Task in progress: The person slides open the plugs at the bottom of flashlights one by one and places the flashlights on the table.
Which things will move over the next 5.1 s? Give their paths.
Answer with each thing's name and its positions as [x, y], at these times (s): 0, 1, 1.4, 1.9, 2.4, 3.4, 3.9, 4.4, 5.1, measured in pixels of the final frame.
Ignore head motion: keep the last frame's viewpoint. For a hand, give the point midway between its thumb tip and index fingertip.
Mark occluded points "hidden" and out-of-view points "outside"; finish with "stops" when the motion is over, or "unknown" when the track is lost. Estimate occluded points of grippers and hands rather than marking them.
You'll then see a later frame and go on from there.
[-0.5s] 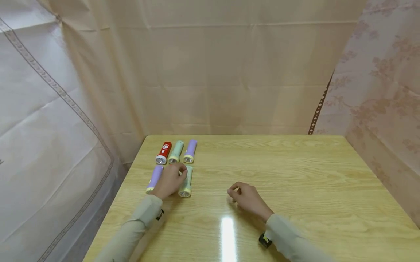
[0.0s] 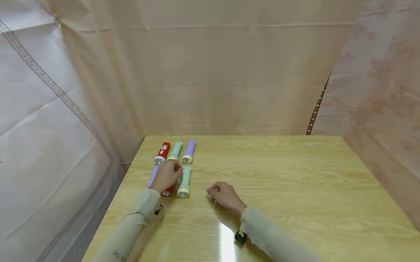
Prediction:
mint green flashlight: [185, 182] [185, 182] [185, 183] [185, 184] [185, 184] [188, 182] [191, 182] [197, 181] [206, 181]
left hand: [183, 169] [184, 171] [185, 173] [186, 174] [187, 170] [188, 167] [190, 167] [195, 166] [205, 164]
right hand: [209, 191] [191, 188] [186, 189] [185, 190] [185, 187] [188, 184] [191, 184] [197, 184] [208, 184]

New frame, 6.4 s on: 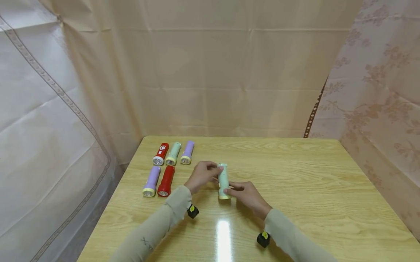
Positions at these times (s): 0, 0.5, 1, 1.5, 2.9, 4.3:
mint green flashlight: [223, 182] [229, 183] [233, 183] [235, 185] [237, 188] [237, 191]
left hand: [222, 167] [228, 169] [232, 169] [234, 170] [238, 176] [236, 180]
right hand: [226, 187] [232, 188] [236, 189] [238, 190] [236, 192] [236, 194]

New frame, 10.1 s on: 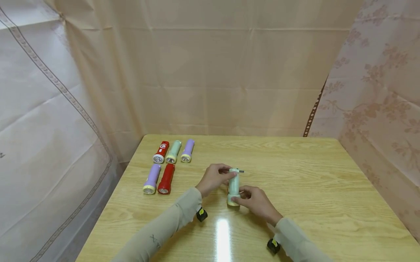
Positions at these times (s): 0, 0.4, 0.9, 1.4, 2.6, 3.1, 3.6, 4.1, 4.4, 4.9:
mint green flashlight: [234, 188] [234, 188] [240, 186] [255, 178] [287, 172] stops
left hand: [236, 172] [235, 172] [241, 171] [256, 164] [287, 161] [287, 161] [287, 162] [287, 165] stops
right hand: [234, 195] [234, 195] [239, 194] [254, 186] [292, 180] [293, 178] stops

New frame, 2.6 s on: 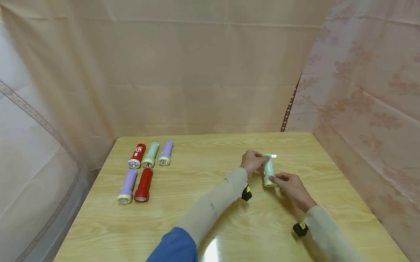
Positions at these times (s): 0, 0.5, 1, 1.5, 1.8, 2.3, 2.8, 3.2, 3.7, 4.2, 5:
left hand: [267, 157] [267, 157] [267, 159] [267, 161] [268, 161] [267, 162] [267, 163] [267, 163] [261, 162] [259, 162] [240, 165]
right hand: [272, 176] [273, 174] [273, 175] [273, 175] [274, 174] [274, 173] [275, 173] [276, 173] [275, 171] [277, 170] [276, 166]

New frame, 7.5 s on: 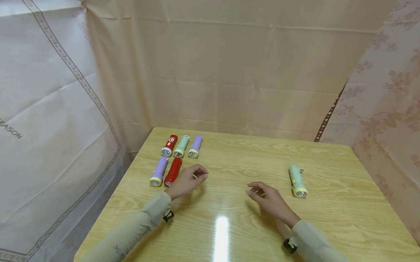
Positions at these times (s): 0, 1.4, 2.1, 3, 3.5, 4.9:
left hand: [208, 175] [172, 157] [173, 156] [178, 161] [179, 161] [181, 158]
right hand: [249, 189] [202, 190] [187, 185] [176, 183] [174, 182] [174, 179]

